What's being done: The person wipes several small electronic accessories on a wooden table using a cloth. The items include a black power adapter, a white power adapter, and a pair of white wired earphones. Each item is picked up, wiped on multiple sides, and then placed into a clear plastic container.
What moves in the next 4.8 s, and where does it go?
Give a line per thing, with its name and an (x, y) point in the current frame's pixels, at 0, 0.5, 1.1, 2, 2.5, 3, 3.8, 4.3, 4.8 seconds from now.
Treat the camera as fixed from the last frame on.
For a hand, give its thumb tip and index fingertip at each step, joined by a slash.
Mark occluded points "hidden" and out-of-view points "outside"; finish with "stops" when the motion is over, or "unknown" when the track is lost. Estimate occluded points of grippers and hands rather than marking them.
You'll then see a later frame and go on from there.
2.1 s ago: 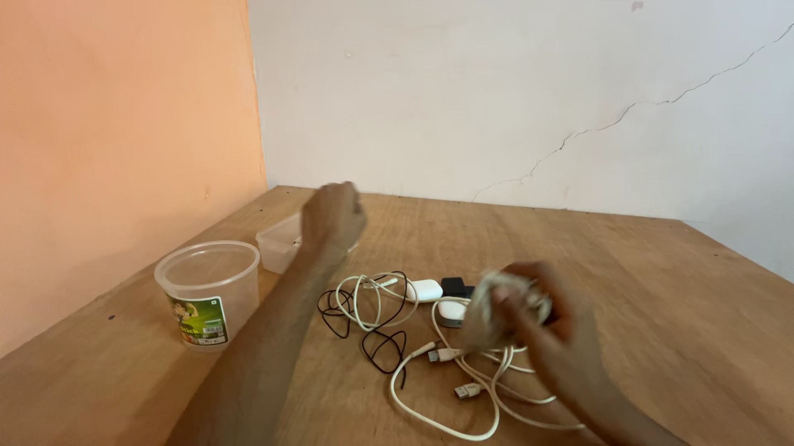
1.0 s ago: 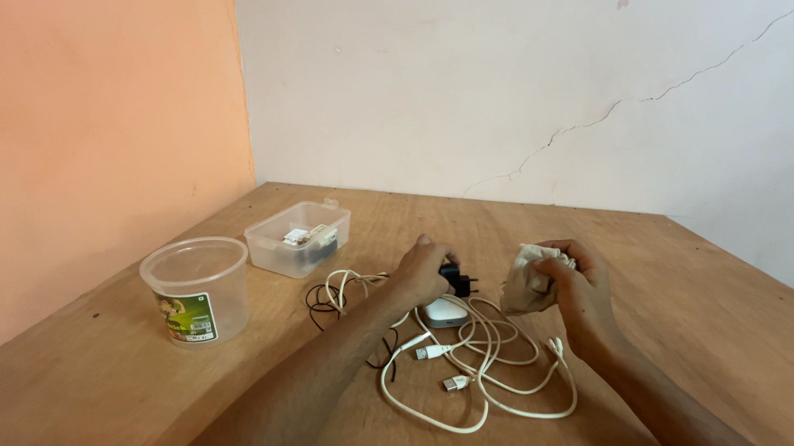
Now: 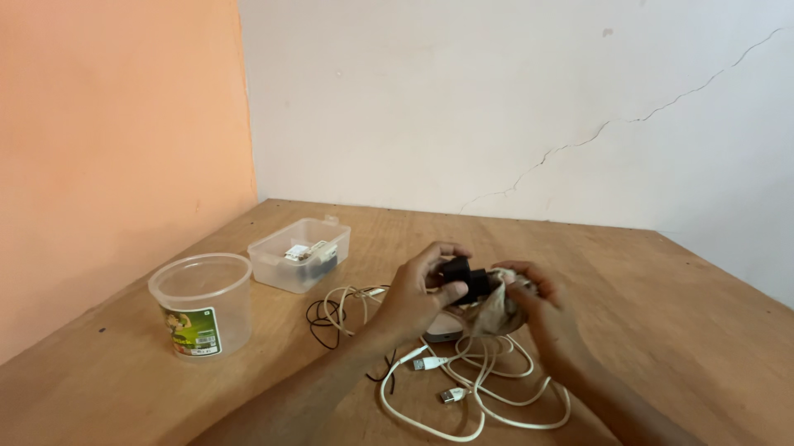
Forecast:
crumpled beige cloth: (499, 306) (494, 323) (493, 328) (495, 317) (512, 334) (501, 328) (499, 309) stops
black power adapter: (464, 280) (463, 282) (460, 282) (458, 279) (459, 289) (456, 299) (443, 287) (445, 291) (460, 277)
left hand: (462, 286)/(468, 255) (465, 292)/(471, 261) (463, 298)/(474, 262) (477, 296)/(457, 268) (475, 287)/(454, 292) (471, 270)/(464, 300) (451, 254)/(443, 294) (456, 258)/(448, 294) (485, 289)/(455, 280)
right hand: (510, 280)/(496, 270) (496, 285)/(494, 303) (495, 289)/(494, 310) (505, 277)/(494, 297) (508, 289)/(497, 312) (504, 286)/(510, 314) (499, 298)/(490, 281) (499, 303)/(492, 282) (521, 289)/(502, 282)

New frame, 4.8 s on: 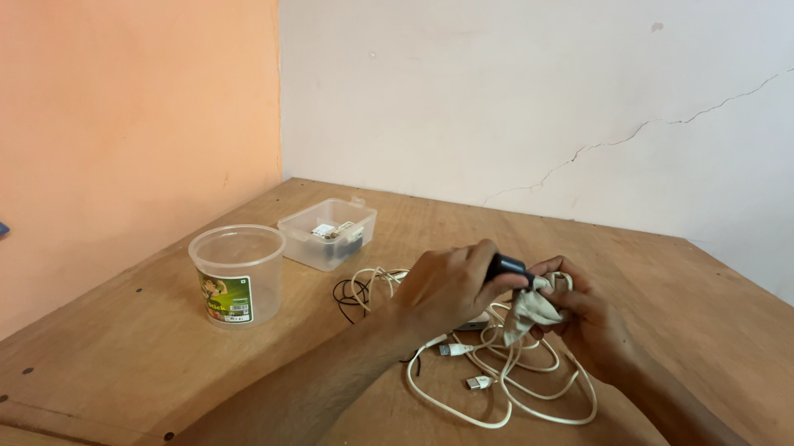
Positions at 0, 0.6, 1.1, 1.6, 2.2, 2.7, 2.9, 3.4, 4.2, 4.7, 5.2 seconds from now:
crumpled beige cloth: (531, 308) (552, 343) (550, 341) (548, 339) (554, 276) (547, 298) (553, 299) (546, 288) (546, 290) (545, 291) (552, 289)
black power adapter: (506, 269) (534, 316) (531, 322) (542, 315) (507, 277) (520, 295) (525, 296) (509, 309) (506, 327) (504, 338) (504, 297)
left hand: (523, 284)/(488, 273) (532, 326)/(530, 291) (527, 278)/(532, 318) (552, 330)/(536, 295) (526, 277)/(500, 267) (533, 316)/(522, 289) (538, 320)/(529, 293) (494, 254)/(503, 304) (541, 325)/(512, 307) (499, 279)/(518, 342) (501, 275)/(505, 290)
right hand: (554, 288)/(534, 279) (539, 274)/(529, 289) (568, 265)/(564, 293) (554, 278)/(540, 288) (554, 259)/(538, 295) (542, 262)/(544, 309) (545, 267)/(541, 295) (546, 274)/(539, 282) (522, 299)/(524, 323) (547, 276)/(537, 286) (562, 263)/(550, 287)

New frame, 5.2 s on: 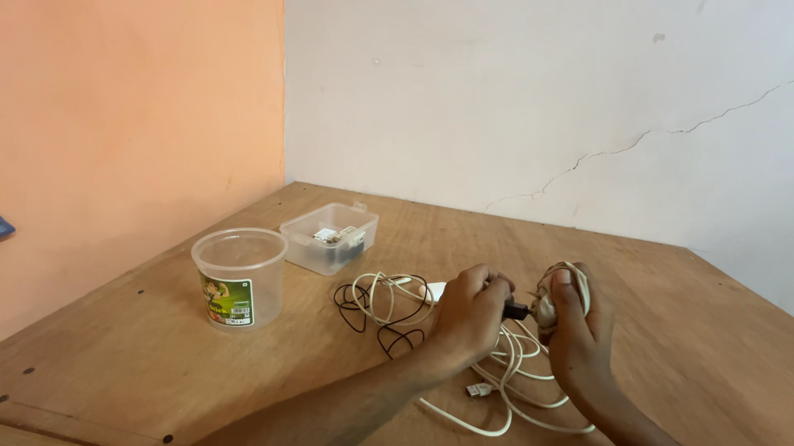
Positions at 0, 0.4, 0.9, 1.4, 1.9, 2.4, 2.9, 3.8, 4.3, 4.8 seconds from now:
crumpled beige cloth: (555, 297) (552, 298) (558, 300) (564, 302) (548, 307) (529, 324) (533, 327) (552, 313) (525, 314) (516, 317)
black power adapter: (506, 305) (507, 302) (554, 315) (498, 265) (507, 275) (497, 277) (497, 275) (482, 259) (459, 312) (477, 347)
left hand: (503, 283)/(507, 298) (507, 288)/(507, 274) (560, 321)/(567, 285) (513, 265)/(497, 241) (519, 277)/(511, 250) (504, 266)/(503, 252) (508, 261)/(507, 254) (485, 238)/(488, 237) (464, 293)/(454, 288) (485, 322)/(465, 316)
right hand: (564, 271)/(553, 295) (562, 269)/(550, 291) (565, 295)/(539, 297) (560, 281)/(547, 285) (541, 277)/(528, 296) (531, 281)/(511, 306) (526, 290)/(516, 304) (573, 282)/(528, 290) (507, 324)/(515, 324) (503, 319)/(505, 324)

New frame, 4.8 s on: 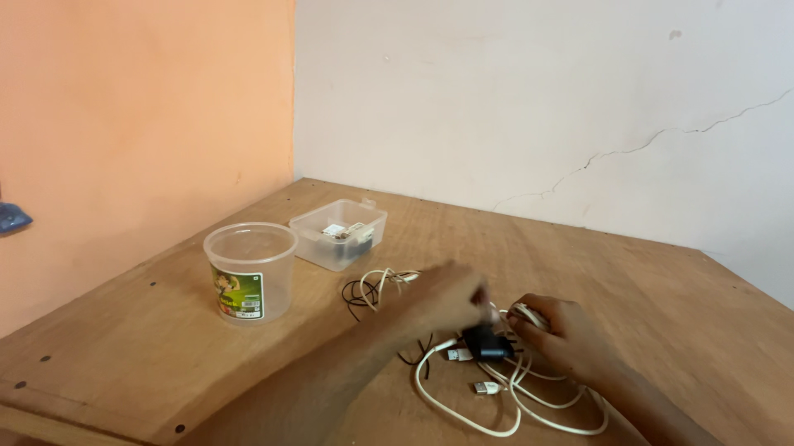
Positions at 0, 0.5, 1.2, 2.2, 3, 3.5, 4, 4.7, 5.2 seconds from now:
crumpled beige cloth: (526, 315) (529, 328) (544, 315) (554, 307) (571, 313) (572, 313) (559, 313) (568, 311) (578, 307)
black power adapter: (488, 343) (477, 327) stops
white power adapter: (360, 233) (362, 215) (363, 197) (546, 263) (542, 298) (547, 317) (541, 306) (564, 300) (552, 318)
left hand: (495, 319)/(474, 313) (370, 221)/(366, 214) (356, 207)/(345, 202) (544, 281)/(521, 252) (548, 291)/(542, 295) (551, 292)/(547, 324) (534, 263)/(528, 282) (565, 274)/(553, 285) (537, 284)/(543, 327)
right hand: (512, 317)/(515, 322) (530, 297)/(524, 305) (551, 287)/(536, 296) (570, 268)/(535, 315) (584, 277)/(562, 282) (594, 284)/(568, 296) (578, 281)/(557, 312) (589, 279)/(567, 309) (596, 280)/(582, 303)

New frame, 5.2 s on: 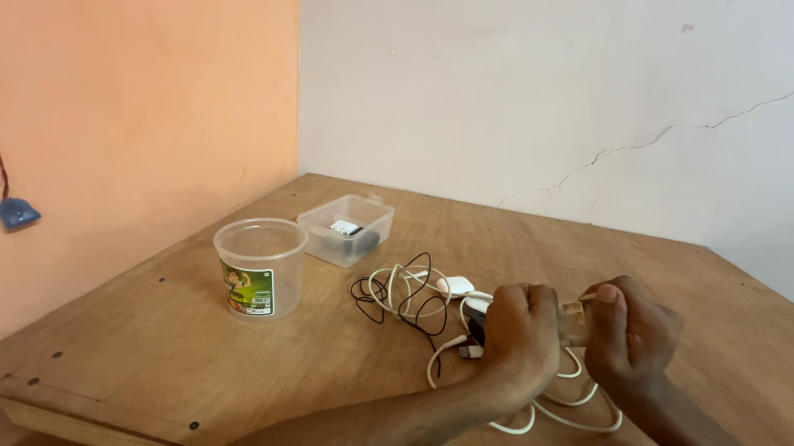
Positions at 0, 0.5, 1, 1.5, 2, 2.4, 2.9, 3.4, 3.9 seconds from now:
crumpled beige cloth: (588, 310) (603, 279) (582, 298) (588, 293) (555, 299) (562, 307) (555, 309) (565, 319) (578, 324)
white power adapter: (569, 323) (584, 291) (555, 303) (517, 270) (522, 287) (547, 302) (551, 327) (549, 334) (541, 352)
left hand: (546, 286)/(552, 329) (594, 308)/(567, 291) (564, 329)/(547, 291) (517, 289)/(509, 266) (494, 299)/(494, 269) (516, 295)/(513, 281) (536, 329)/(514, 322) (556, 376)/(525, 362) (572, 374)/(552, 367)
right hand: (608, 282)/(592, 305) (631, 244)/(613, 285) (607, 255)/(586, 291) (616, 264)/(566, 269) (577, 275)/(547, 281) (577, 269)/(554, 316) (581, 278)/(548, 307) (589, 299)/(576, 329) (576, 302)/(562, 317)

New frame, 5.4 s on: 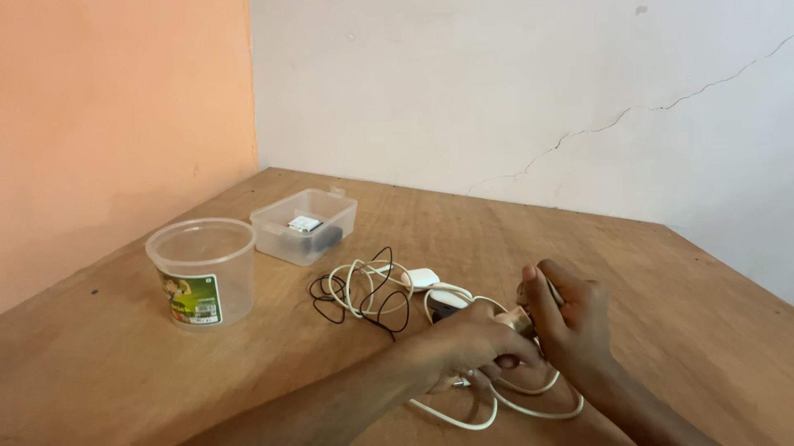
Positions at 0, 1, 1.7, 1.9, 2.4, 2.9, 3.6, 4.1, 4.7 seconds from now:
crumpled beige cloth: (531, 301) (540, 299) (551, 285) (547, 292) (546, 282) (502, 301) (514, 299) (502, 322) (499, 320)
white power adapter: (516, 322) (531, 321) (507, 302) (488, 286) (483, 284) (443, 257) (447, 258) (465, 289) (452, 262)
left hand: (535, 361)/(518, 338) (529, 360)/(514, 342) (525, 341)/(524, 327) (507, 321)/(495, 301) (513, 309)/(495, 280) (474, 276)/(467, 272) (485, 268)/(459, 257) (464, 310)/(456, 261) (472, 283)/(457, 248)
right hand: (529, 269)/(533, 302) (564, 266)/(551, 299) (569, 243)/(548, 263) (548, 264)/(539, 281) (556, 280)/(528, 251) (505, 306)/(502, 271) (530, 265)/(515, 261) (493, 296)/(486, 284) (505, 293)/(490, 283)

